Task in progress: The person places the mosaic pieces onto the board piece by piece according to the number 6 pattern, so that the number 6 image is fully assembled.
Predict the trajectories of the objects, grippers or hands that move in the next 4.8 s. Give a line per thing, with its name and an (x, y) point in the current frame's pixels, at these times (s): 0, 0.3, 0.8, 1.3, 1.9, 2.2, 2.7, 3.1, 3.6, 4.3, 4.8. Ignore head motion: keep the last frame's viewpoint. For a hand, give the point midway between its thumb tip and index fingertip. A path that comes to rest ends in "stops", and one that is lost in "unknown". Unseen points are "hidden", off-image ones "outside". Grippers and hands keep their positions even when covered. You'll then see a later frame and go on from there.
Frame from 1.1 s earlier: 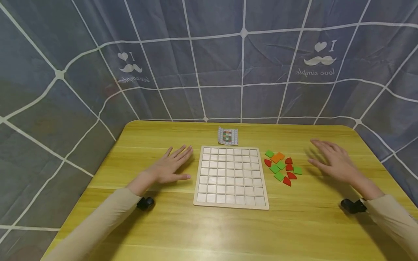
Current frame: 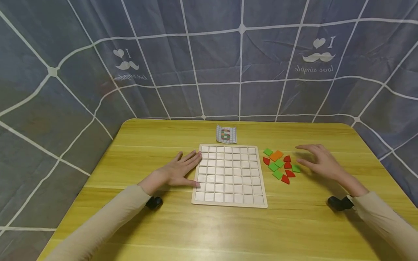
right hand: (295, 154) (292, 157) (290, 159) (289, 159) (288, 159) (287, 160) (287, 160) (287, 160) (286, 160) (286, 160) (283, 158)

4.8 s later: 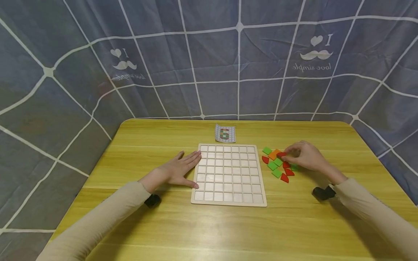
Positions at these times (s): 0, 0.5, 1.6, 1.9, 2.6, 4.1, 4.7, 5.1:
red quarter-circle mosaic piece: (281, 154) (271, 153) (245, 155) (241, 155) (238, 154) stops
right hand: (282, 157) (271, 155) (245, 158) (241, 157) (237, 158) (237, 156) (251, 152) (259, 153)

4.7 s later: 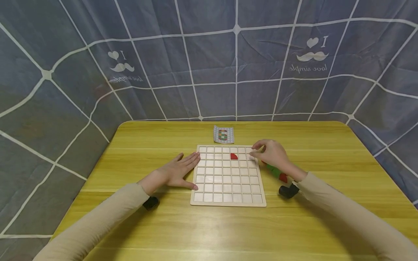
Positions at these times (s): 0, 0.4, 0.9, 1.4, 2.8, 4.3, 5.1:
orange square mosaic piece: (276, 153) (276, 153) (276, 153) (276, 153) (276, 152) (276, 152) (262, 152)
right hand: (249, 152) (257, 153) (267, 153) (274, 153) (276, 154) (276, 153) (262, 154)

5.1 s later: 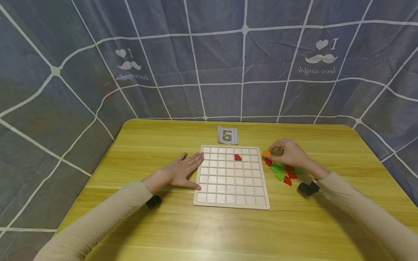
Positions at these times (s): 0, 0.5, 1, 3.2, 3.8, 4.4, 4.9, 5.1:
orange square mosaic piece: (266, 154) (256, 153) (247, 153) (230, 157) stops
right hand: (267, 156) (256, 155) (247, 155) (229, 158) (230, 158) (236, 153) (245, 150) (250, 151)

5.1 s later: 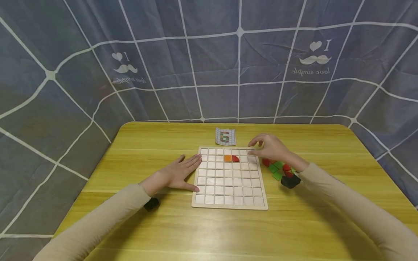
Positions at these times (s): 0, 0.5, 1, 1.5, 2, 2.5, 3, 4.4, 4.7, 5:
right hand: (247, 151) (255, 154) (261, 158) (265, 160) (265, 162) stops

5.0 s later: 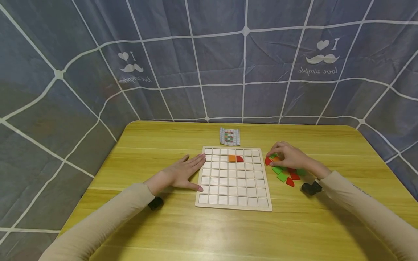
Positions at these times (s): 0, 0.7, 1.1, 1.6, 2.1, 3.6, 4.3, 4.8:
red quarter-circle mosaic piece: (268, 162) (267, 162) (268, 160) (266, 157) (257, 155) (233, 153) (226, 156) (226, 157)
right hand: (267, 162) (267, 163) (268, 162) (266, 158) (258, 156) (233, 154) (225, 157) (226, 158)

